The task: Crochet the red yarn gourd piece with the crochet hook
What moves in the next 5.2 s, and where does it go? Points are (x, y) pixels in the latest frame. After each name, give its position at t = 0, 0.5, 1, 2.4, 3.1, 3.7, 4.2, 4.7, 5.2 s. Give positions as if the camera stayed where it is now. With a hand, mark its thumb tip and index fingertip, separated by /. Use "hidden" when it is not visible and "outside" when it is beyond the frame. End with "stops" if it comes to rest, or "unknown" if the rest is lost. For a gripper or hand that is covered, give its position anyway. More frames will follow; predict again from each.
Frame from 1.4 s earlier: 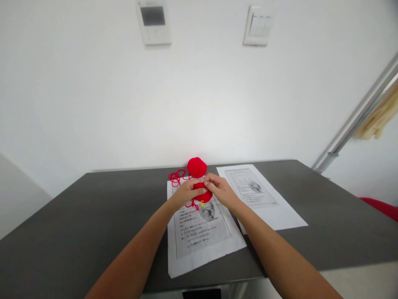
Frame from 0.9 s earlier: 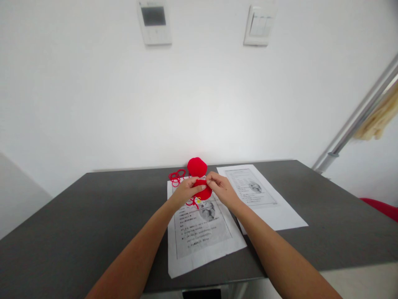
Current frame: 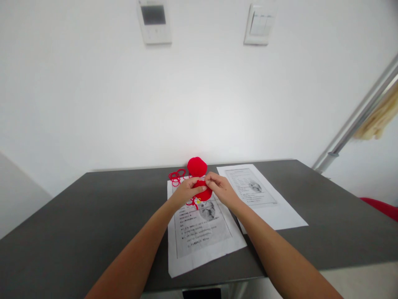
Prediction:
left hand: (208, 188)/(207, 187) (206, 185)/(203, 185) (206, 185)/(201, 185) (207, 186)/(203, 186) (206, 186)/(203, 188) (207, 187)/(202, 188) (209, 188)/(203, 189) (209, 189)/(204, 190) (203, 181)/(200, 182)

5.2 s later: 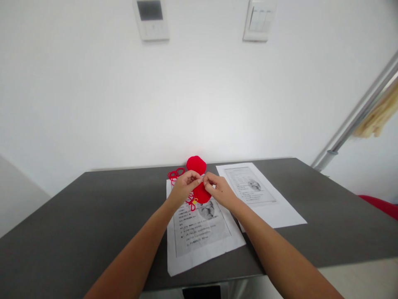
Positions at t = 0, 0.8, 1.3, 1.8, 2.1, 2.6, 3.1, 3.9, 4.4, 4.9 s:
red crocheted gourd piece: (201, 193) (201, 192) (200, 191) (187, 181) (189, 185) (188, 182) (200, 188) stops
red-handled crochet hook: hidden hidden hidden (199, 189) (203, 188) (206, 174) (217, 168) (218, 178) stops
left hand: (202, 180)/(199, 180) (204, 181)/(201, 181) (202, 179)/(201, 180) (188, 174)/(185, 174) (191, 178)/(187, 178) (187, 175)/(185, 176) (200, 183)/(197, 181) stops
right hand: (206, 184)/(207, 188) (206, 184)/(207, 188) (206, 184)/(206, 187) (206, 185)/(203, 184) (207, 190)/(204, 187) (210, 177)/(211, 181) (211, 168)/(207, 178) (206, 171)/(204, 180) stops

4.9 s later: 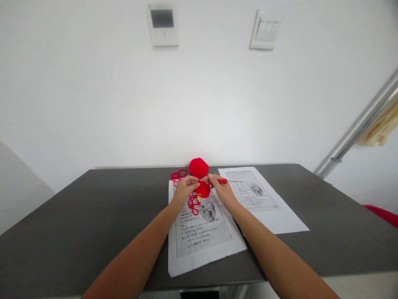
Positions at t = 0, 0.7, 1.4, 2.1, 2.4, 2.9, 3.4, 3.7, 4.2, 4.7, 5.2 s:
red-handled crochet hook: (220, 181) (220, 181) (216, 183) (215, 181) (215, 182) (214, 181) (217, 185) (216, 183) (217, 180) (213, 192) (213, 189)
left hand: (201, 185)/(198, 182) (202, 185)/(200, 181) (201, 183)/(198, 177) (203, 180)/(196, 188) (194, 173)/(193, 179) (195, 173)/(191, 180) (203, 184)/(199, 181) (200, 184)/(198, 179) (197, 174)/(197, 179) (193, 172)/(191, 177) (194, 173)/(190, 174)
right hand: (209, 174)/(204, 182) (208, 174)/(206, 182) (206, 179)/(205, 180) (206, 182)/(207, 178) (205, 183)/(207, 180) (205, 182)/(208, 179) (207, 177)/(204, 181) (207, 177)/(203, 179) (205, 182)/(207, 178) (205, 184)/(205, 181) (207, 180)/(206, 178)

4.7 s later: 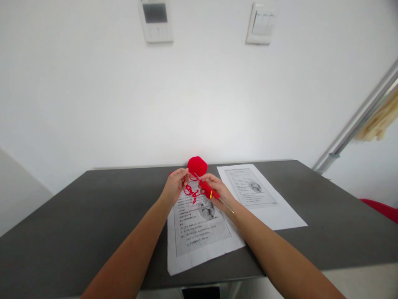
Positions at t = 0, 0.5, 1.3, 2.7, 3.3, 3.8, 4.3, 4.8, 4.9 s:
red crocheted gourd piece: (206, 189) (207, 187) (200, 187) (204, 185) (200, 185) (197, 189) (199, 190) (196, 186) (197, 186)
red-handled crochet hook: (211, 190) (211, 187) (202, 189) (215, 183) (218, 185) (221, 176) (224, 172) (223, 174) (213, 175)
left hand: (190, 170)/(188, 176) (191, 171)/(188, 173) (198, 181)/(197, 177) (199, 177)/(201, 180) (201, 179)/(202, 169) (201, 180)/(201, 169) (205, 182)/(205, 174) (201, 177)/(200, 171) (201, 178)/(200, 171)
right hand: (202, 182)/(203, 179) (204, 178)/(204, 177) (201, 185)/(198, 180) (205, 177)/(208, 177) (208, 180)/(203, 178) (209, 173)/(206, 175) (214, 169)/(211, 170) (214, 171)/(209, 182) (203, 179)/(203, 185)

